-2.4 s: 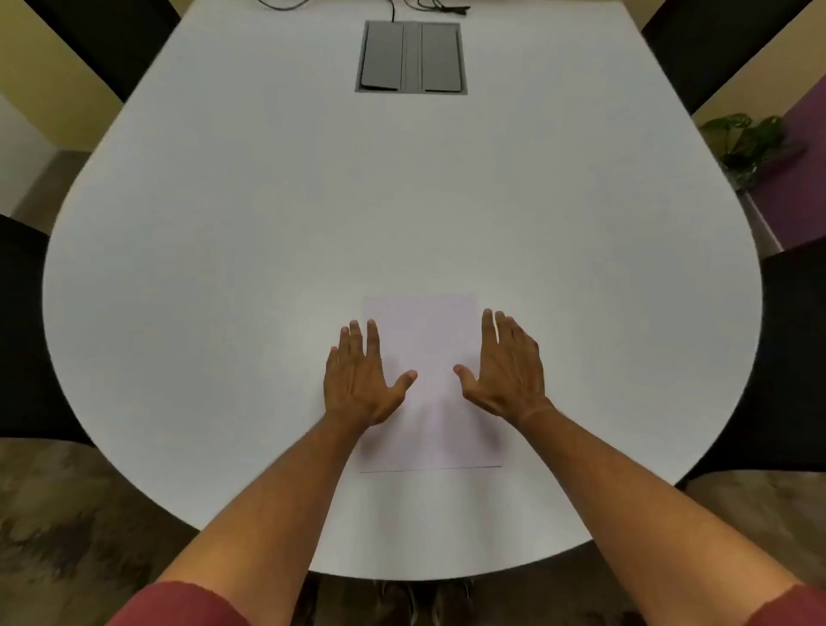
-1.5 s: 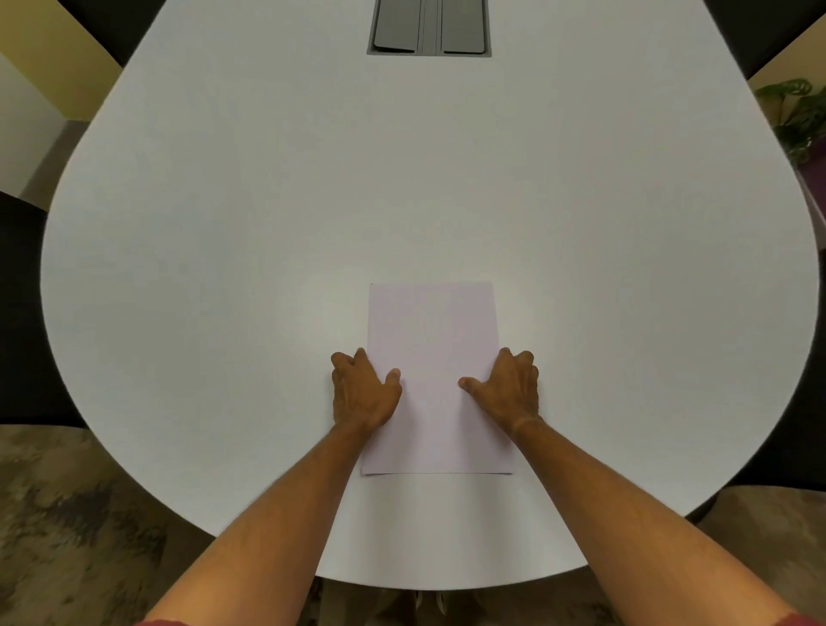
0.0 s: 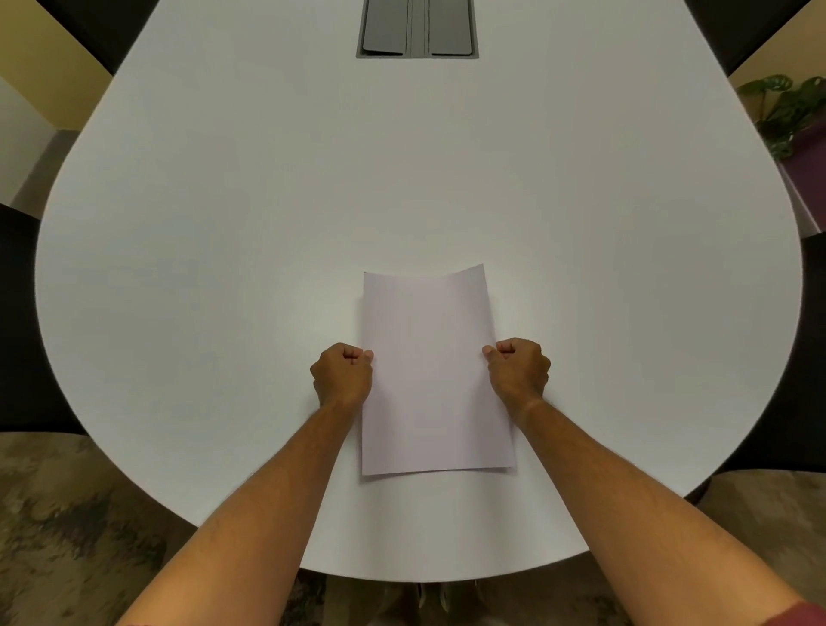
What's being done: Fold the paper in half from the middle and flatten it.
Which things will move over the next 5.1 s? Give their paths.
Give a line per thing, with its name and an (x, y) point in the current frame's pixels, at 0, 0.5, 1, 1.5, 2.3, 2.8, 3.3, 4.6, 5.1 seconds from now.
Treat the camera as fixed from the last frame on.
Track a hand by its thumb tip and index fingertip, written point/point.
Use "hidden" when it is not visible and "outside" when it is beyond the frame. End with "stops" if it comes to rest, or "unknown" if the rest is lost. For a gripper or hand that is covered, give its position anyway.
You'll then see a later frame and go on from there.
white paper sheet: (431, 370) (434, 358) (529, 369) (694, 386) (681, 282) (659, 266) (646, 265) (631, 270) (631, 270)
left hand: (364, 352)/(363, 359) (359, 335)/(361, 340) (438, 327)/(438, 330) (574, 351)/(573, 351) (598, 279)/(603, 281) (606, 293)/(612, 296) (605, 292)/(611, 295) (635, 253)/(586, 233) (646, 258)/(598, 203)
right hand: (491, 346)/(495, 353) (505, 340)/(508, 340) (609, 354)/(610, 360) (769, 354)/(784, 364) (732, 242)/(736, 243) (675, 218)/(674, 219) (653, 220)/(652, 221) (653, 222)/(660, 193) (652, 246)/(682, 187)

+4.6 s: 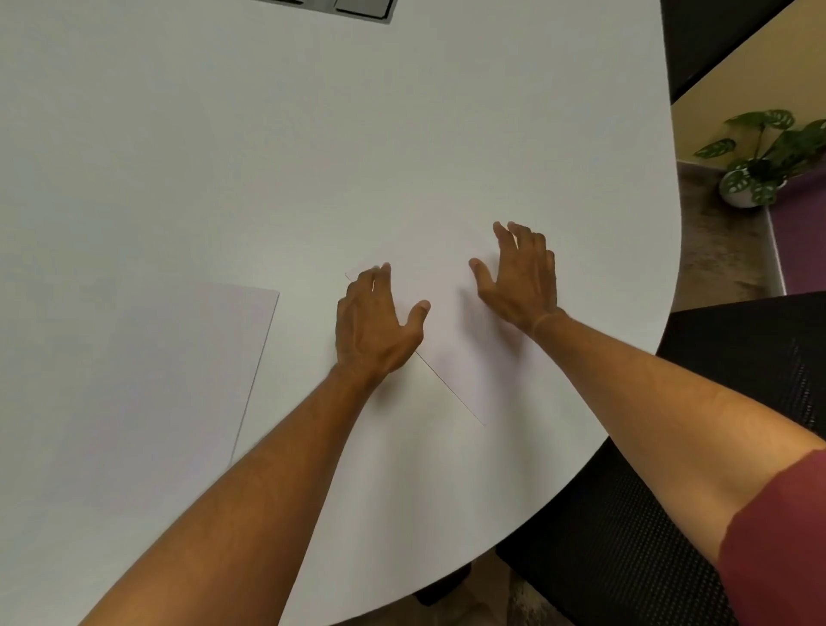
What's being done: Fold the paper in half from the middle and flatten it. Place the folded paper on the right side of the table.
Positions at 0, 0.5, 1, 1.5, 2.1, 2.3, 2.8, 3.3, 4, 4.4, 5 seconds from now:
white paper sheet: (161, 394) (161, 394) (161, 394) (161, 394) (161, 394) (161, 394) (161, 394) (160, 390) (158, 392) (143, 396) (67, 386)
left hand: (422, 297)/(381, 260) (403, 309)/(366, 228) (327, 370)/(288, 263) (131, 542)/(85, 401) (65, 431)/(17, 337) (76, 414)/(44, 325) (118, 386)/(94, 334) (110, 367)/(96, 355) (95, 358)/(94, 338) (70, 352)/(75, 352) outside
right hand: (478, 260)/(501, 226) (427, 294)/(481, 227) (356, 378)/(423, 297) (207, 514)/(283, 413) (114, 438)/(183, 359) (127, 416)/(198, 347) (182, 396)/(253, 364) (183, 391)/(245, 380) (211, 373)/(240, 367) (216, 372)/(204, 394) (152, 378)/(165, 374)

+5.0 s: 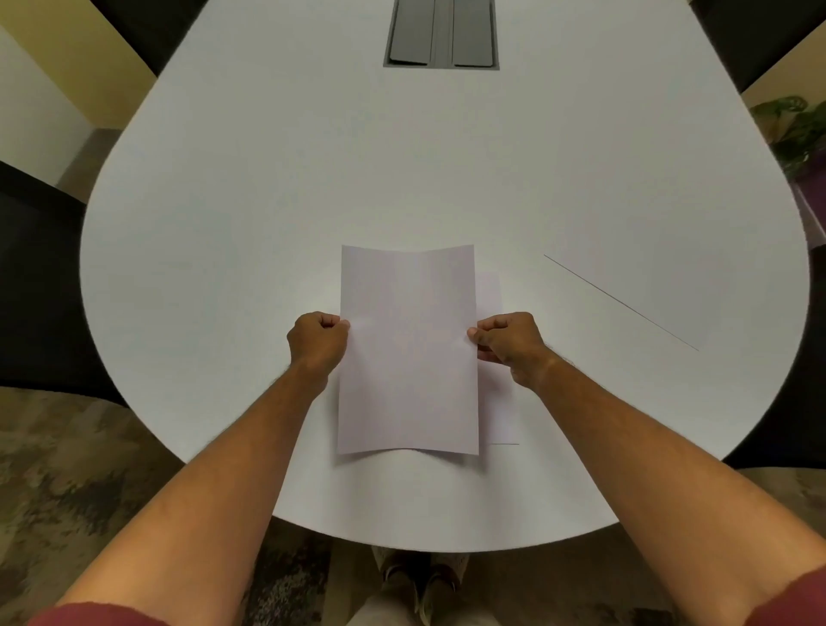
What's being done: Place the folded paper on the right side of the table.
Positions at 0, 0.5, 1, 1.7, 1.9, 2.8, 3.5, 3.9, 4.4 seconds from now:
white paper sheet: (408, 348) (338, 348) (203, 348) (190, 264) (192, 242) (212, 234) (222, 235) (224, 235) (211, 233)
left hand: (340, 326)/(346, 329) (263, 320)/(256, 322) (141, 299)/(133, 301) (144, 218)/(141, 215) (152, 195)/(149, 193) (202, 190)/(197, 185) (213, 192)/(216, 189) (214, 190)/(216, 187) (207, 198)/(212, 165)
right hand: (469, 334)/(473, 332) (409, 326)/(415, 324) (291, 333)/(295, 329) (257, 262)/(264, 261) (252, 249)/(258, 248) (237, 253)/(244, 254) (240, 255)/(245, 258) (240, 252)/(251, 263) (224, 228)/(260, 225)

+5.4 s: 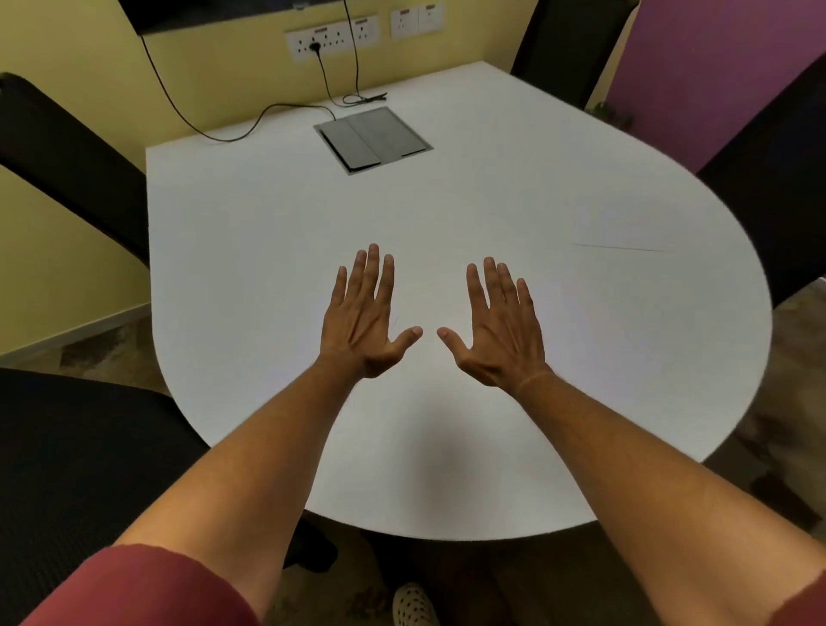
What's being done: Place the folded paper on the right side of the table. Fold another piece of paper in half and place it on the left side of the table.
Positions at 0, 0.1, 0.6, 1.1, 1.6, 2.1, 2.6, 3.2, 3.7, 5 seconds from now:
white paper sheet: (568, 336) (568, 336) (568, 336) (568, 336) (568, 336) (568, 336) (568, 336) (562, 344) (563, 343) (578, 307)
left hand: (420, 322)/(386, 255) (446, 325)/(407, 254) (617, 351)/(562, 267) (622, 319)/(572, 261) (595, 313)/(544, 269) (607, 320)/(553, 288) (581, 343)/(528, 325) (545, 336)/(516, 345) (532, 334)/(523, 341) (553, 305)/(548, 306)
right hand: (443, 325)/(476, 265) (472, 327)/(506, 264) (653, 349)/(687, 268) (663, 310)/(685, 244) (629, 294)/(636, 238) (629, 303)/(620, 254) (610, 318)/(602, 277) (595, 321)/(600, 307) (596, 320)/(600, 304) (627, 267)/(625, 266)

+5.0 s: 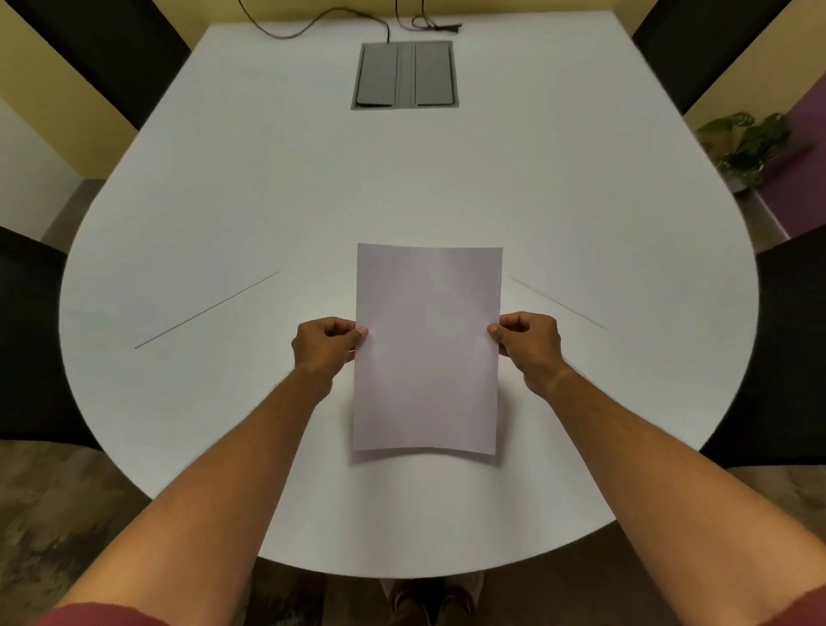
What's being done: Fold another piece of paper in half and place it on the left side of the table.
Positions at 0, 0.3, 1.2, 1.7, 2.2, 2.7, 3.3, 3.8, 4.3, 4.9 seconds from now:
white paper sheet: (427, 348) (456, 317) (788, 420) outside outside outside outside outside outside outside
left hand: (363, 332)/(358, 331) (384, 300)/(376, 298) (695, 314)/(685, 316) outside outside outside outside outside outside outside
right hand: (490, 329)/(492, 327) (536, 302)/(539, 297) outside unknown

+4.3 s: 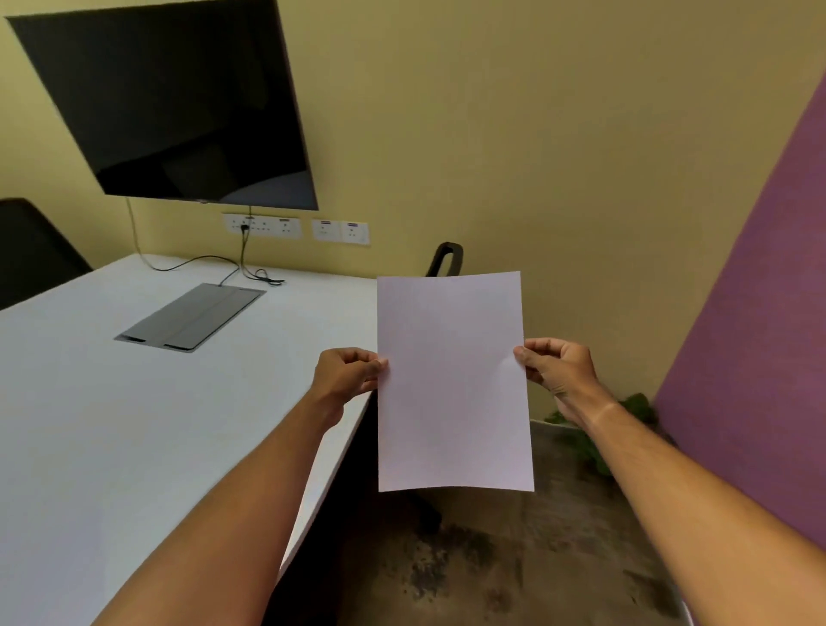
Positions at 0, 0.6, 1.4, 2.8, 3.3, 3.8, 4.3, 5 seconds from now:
white paper sheet: (453, 381) (331, 323) (249, 316) (315, 322) stops
left hand: (384, 364)/(380, 370) (267, 342)/(265, 344) (206, 339)/(205, 341) (297, 335)/(295, 339) (298, 337)/(296, 340) (300, 336)/(297, 341) (292, 331)/(289, 341) (295, 291)/(268, 278)
right hand: (515, 353)/(519, 349) (360, 292)/(361, 293) (268, 293)/(271, 290) (322, 306)/(323, 305) (323, 306)/(324, 306) (323, 306)/(324, 306) (321, 303)/(323, 303) (297, 288)/(306, 269)

